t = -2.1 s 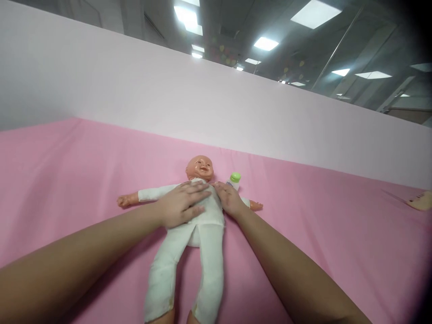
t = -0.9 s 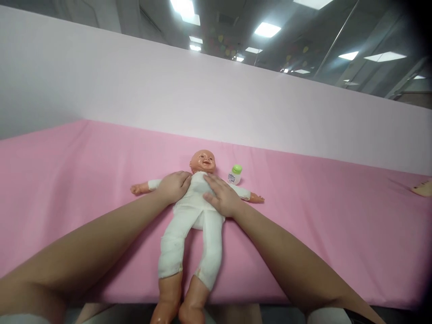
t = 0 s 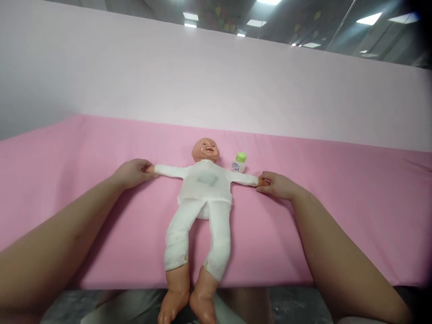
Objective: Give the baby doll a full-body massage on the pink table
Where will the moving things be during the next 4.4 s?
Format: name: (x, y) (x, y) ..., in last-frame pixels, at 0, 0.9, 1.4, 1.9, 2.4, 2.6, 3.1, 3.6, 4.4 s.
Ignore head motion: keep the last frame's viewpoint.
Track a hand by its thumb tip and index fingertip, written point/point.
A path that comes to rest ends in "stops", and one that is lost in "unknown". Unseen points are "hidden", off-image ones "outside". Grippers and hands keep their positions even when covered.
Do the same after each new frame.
left hand: (157, 175)/(152, 169) (152, 164)/(151, 159) (150, 160)/(150, 160) (152, 164)/(152, 159) (149, 160)/(153, 161) (152, 164)/(154, 158) (153, 160)/(152, 162) (153, 164)/(153, 159) unknown
right hand: (257, 190)/(258, 184) (261, 173)/(260, 171) (259, 167)/(259, 172) (258, 175)/(260, 171) (258, 168)/(257, 173) (257, 175)/(255, 171) (255, 171)/(259, 175) (257, 173)/(255, 170) (257, 169)/(257, 175)

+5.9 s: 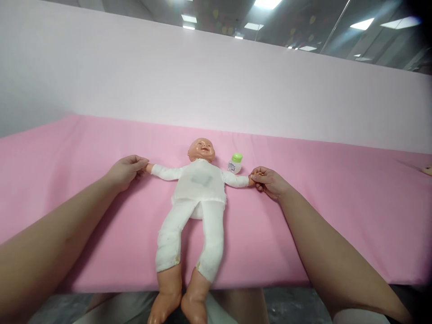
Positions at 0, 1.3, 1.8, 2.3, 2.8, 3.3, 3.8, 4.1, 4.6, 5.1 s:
left hand: (149, 163)/(147, 163) (148, 162)/(148, 163) (162, 171)/(160, 167) (170, 171)/(166, 159) (185, 195)/(195, 182) (161, 160)/(158, 164) (172, 168)/(170, 163) (183, 193)/(194, 183) (162, 161)/(159, 161) (163, 162)/(160, 161)
right hand: (251, 177)/(254, 175) (252, 168)/(252, 174) (249, 168)/(248, 171) (243, 168)/(247, 164) (223, 195)/(209, 187) (245, 169)/(248, 168) (239, 172)/(249, 153) (220, 196)/(205, 192) (248, 164)/(253, 157) (246, 168)/(255, 161)

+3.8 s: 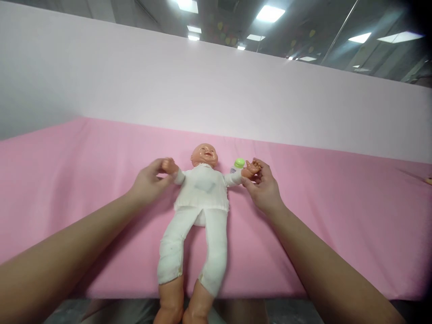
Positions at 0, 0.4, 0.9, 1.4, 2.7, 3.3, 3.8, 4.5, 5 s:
left hand: (176, 173)/(173, 168) (186, 198)/(197, 189) (166, 165)/(163, 166) (167, 166)/(163, 165) (162, 168)/(156, 172) (186, 198)/(195, 189) (165, 165)/(161, 169) (180, 179)/(178, 174) (185, 184)/(186, 176)
right hand: (242, 179)/(253, 160) (223, 203)/(209, 198) (252, 170)/(256, 164) (249, 174)/(258, 168) (251, 178)/(254, 178) (222, 203)/(212, 197) (256, 168)/(262, 165) (240, 182)/(245, 167) (235, 182)/(238, 169)

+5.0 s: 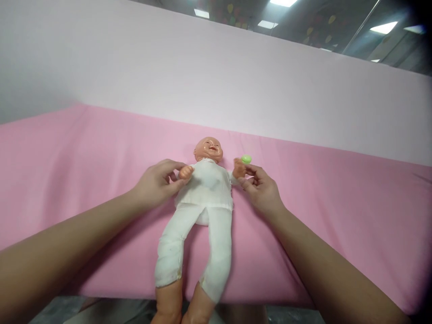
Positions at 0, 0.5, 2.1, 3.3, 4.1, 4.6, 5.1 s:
left hand: (187, 179)/(188, 170) (164, 166)/(156, 169) (163, 158)/(157, 161) (156, 161)/(152, 159) (188, 245)/(208, 231) (194, 197)/(204, 179) (194, 207)/(201, 185)
right hand: (241, 179)/(243, 165) (254, 178)/(259, 175) (260, 171)/(263, 169) (257, 175)/(258, 173) (257, 172)/(261, 172) (240, 174)/(241, 164) (235, 177)/(234, 165)

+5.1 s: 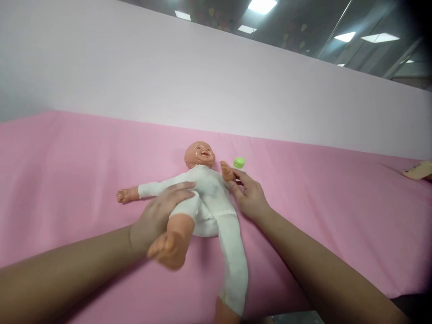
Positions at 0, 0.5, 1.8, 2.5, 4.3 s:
left hand: (191, 221)/(197, 196) (195, 266)/(214, 250) (196, 268)/(216, 255) (191, 208)/(201, 191) (192, 216)/(200, 194)
right hand: (231, 182)/(229, 169) (248, 177)/(254, 177) (247, 182)/(254, 174) (228, 186)/(220, 175) (230, 182)/(226, 170)

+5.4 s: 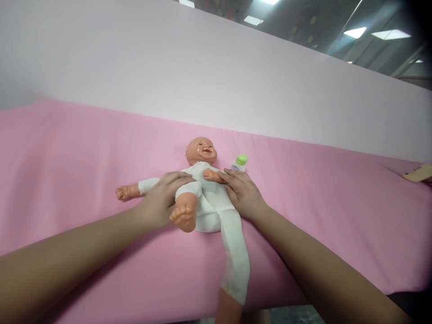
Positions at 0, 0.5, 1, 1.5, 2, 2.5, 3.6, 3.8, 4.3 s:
baby doll in white outfit: (209, 202) (208, 202) (209, 203) (208, 203) (207, 203) (209, 203) (208, 203) (206, 202) (199, 201)
left hand: (193, 208)/(195, 182) (200, 255)/(220, 234) (192, 211)/(203, 192) unknown
right hand: (228, 185)/(219, 173) (252, 170)/(259, 162) (240, 173)/(246, 160) (231, 182)/(223, 171) (251, 171)/(259, 164) (247, 170)/(256, 156) unknown

